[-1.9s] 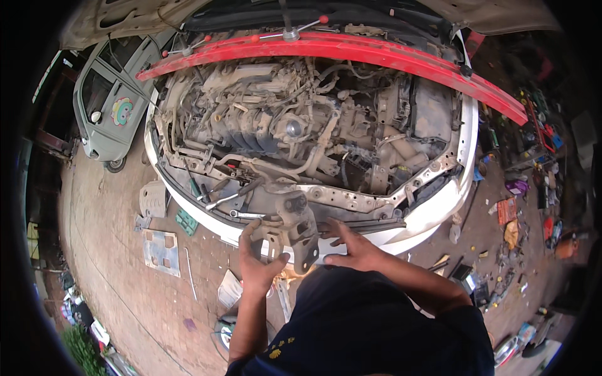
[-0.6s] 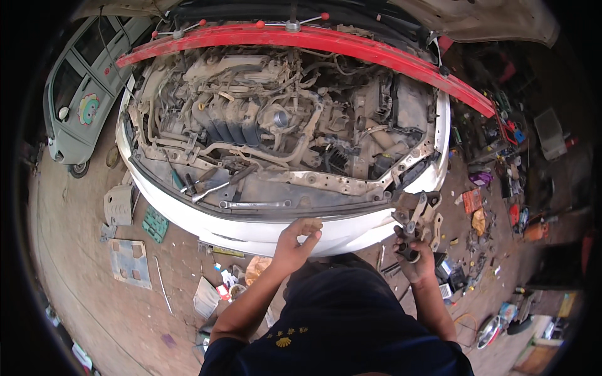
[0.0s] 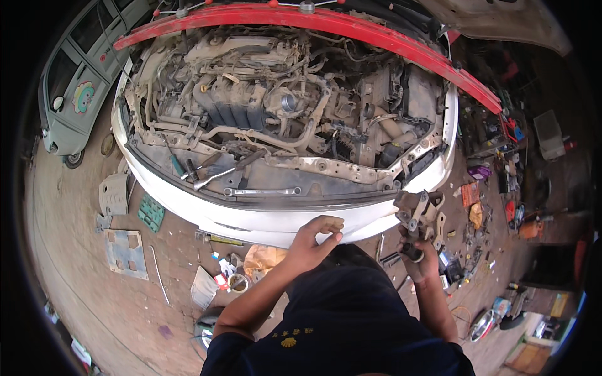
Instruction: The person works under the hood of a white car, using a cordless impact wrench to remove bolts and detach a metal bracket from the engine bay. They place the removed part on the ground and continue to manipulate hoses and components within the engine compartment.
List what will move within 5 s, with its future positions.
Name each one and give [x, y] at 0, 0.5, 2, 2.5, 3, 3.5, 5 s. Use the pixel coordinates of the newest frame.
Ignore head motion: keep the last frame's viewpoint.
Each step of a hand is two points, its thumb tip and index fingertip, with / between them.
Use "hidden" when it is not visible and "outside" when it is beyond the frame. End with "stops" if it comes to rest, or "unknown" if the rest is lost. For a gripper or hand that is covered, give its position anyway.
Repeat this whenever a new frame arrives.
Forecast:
dusty metal mount bracket: [420, 216] [383, 231] [358, 271] [350, 301] [371, 291] stops
long ratchet wrench with dark handle: [227, 171] [227, 171] [227, 171] [227, 171] [227, 171] [227, 171] [317, 153]
dark impact socket: [413, 253] hidden hidden hidden [375, 307] [422, 243] hidden
left hand: [340, 236]/[341, 223] [374, 252]/[373, 216] [398, 273]/[395, 260] [358, 244]/[349, 238] [365, 259]/[361, 254] [338, 257]/[336, 246] [274, 159]/[266, 169]
right hand: [417, 245]/[410, 227] [396, 249]/[400, 230] [393, 283]/[391, 289] [373, 303]/[373, 311] [372, 304]/[371, 306] [415, 243]/[414, 241] [366, 186]/[367, 167]

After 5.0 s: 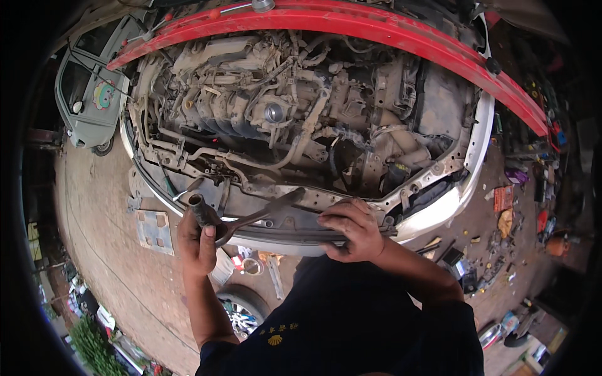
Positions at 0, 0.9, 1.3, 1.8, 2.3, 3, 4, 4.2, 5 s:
long ratchet wrench with dark handle: [252, 216] [229, 200] [221, 194] stops
dark impact socket: hidden hidden hidden [374, 217] hidden hidden [371, 318] [370, 322] [398, 312]
left hand: [210, 224]/[214, 223] [181, 213]/[176, 207] [188, 208]/[177, 203] [188, 204]/[175, 202] [183, 203]/[173, 201] [172, 187]/[163, 188] [414, 283]/[426, 278] [422, 281]/[431, 277] [429, 240]/[427, 234]
right hand: [324, 240]/[325, 221] [248, 207]/[247, 198] [235, 201]/[232, 192] [369, 220]/[371, 205] [381, 214]/[387, 197] [386, 211]/[402, 202] [372, 315]/[368, 314] [373, 319]/[368, 317] [401, 308]/[396, 307]

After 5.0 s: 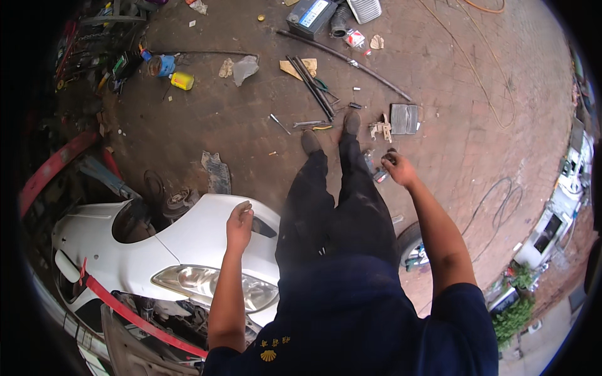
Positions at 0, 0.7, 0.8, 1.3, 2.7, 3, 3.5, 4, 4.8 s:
small chrome socket: [357, 89] [357, 89] [359, 87] hidden [238, 315] [216, 342] hidden hidden hidden
dark impact socket: [390, 157] hidden hidden hidden [228, 292] [205, 328] hidden hidden hidden
left hand: [249, 212]/[247, 204] [288, 258]/[289, 257] [288, 255]/[288, 254] [289, 248]/[291, 247] [276, 331]/[271, 334] [272, 330]/[268, 333] [276, 330]/[271, 333] [277, 331]/[274, 331] [273, 330]/[269, 336]
right hand: [382, 160]/[384, 158] [353, 103]/[355, 92] [356, 101]/[358, 92] [373, 116]/[381, 109] [234, 296]/[234, 288] [211, 329]/[206, 326] [199, 277]/[193, 274] [199, 262]/[199, 258] [211, 293]/[207, 290]

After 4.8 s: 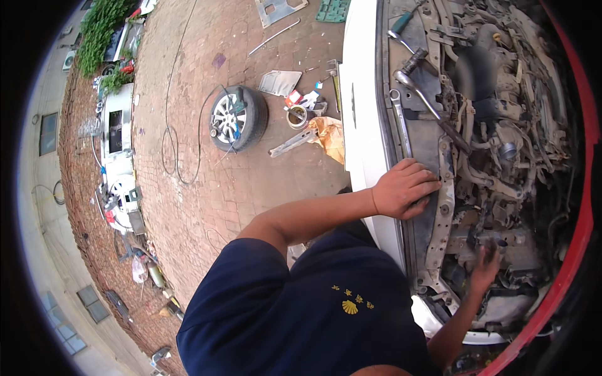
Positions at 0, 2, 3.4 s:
left hand: [424, 201]/[442, 185] [413, 195]/[422, 170] [410, 196]/[417, 171]
right hand: [484, 248]/[492, 241] [431, 298]/[439, 296] [430, 297]/[438, 296]

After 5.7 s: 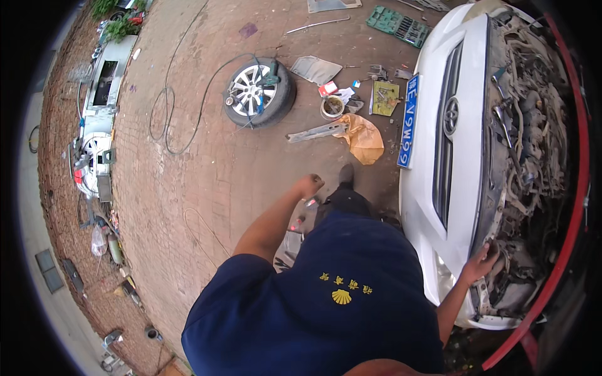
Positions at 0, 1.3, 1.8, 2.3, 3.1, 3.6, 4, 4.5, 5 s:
cordless impact wrench: hidden hidden [316, 215] [316, 215] [312, 212] [327, 240] [388, 306] [520, 262] [502, 233]
left hand: [322, 184]/[318, 184] [288, 114]/[285, 114] [378, 70]/[376, 72] [320, 156]/[324, 151] [267, 86]/[261, 80] [290, 97]/[284, 94] [354, 136]/[352, 133] [486, 159]/[495, 157] [480, 165]/[489, 160]
right hand: [487, 247]/[493, 245] [391, 213]/[395, 217] [216, 198]/[211, 199] [285, 224]/[282, 221] [314, 206]/[304, 213] [325, 232]/[325, 232] [388, 304]/[390, 298] [534, 257]/[530, 255] [511, 226]/[509, 226]

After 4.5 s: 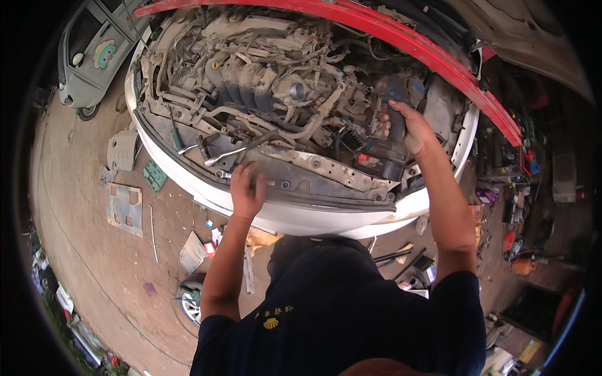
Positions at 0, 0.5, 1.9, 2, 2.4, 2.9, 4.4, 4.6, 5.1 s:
cordless impact wrench: [393, 124] [366, 115] [366, 119] [367, 120] [367, 120] [366, 118] [370, 114] stops
left hand: [261, 180]/[259, 168] [267, 188]/[263, 173] [268, 192]/[264, 180] [267, 193]/[264, 181] [267, 191]/[264, 179] [267, 190]/[264, 178] [345, 106]/[344, 102] [351, 97]/[357, 109] [350, 106]/[356, 115]
right hand: [392, 103]/[387, 109] [359, 101]/[359, 104] [357, 108]/[357, 112] [358, 108]/[358, 113] [357, 109]/[357, 113] [357, 108]/[357, 112] [358, 107]/[358, 111] [356, 105]/[356, 108] [359, 103]/[360, 106]

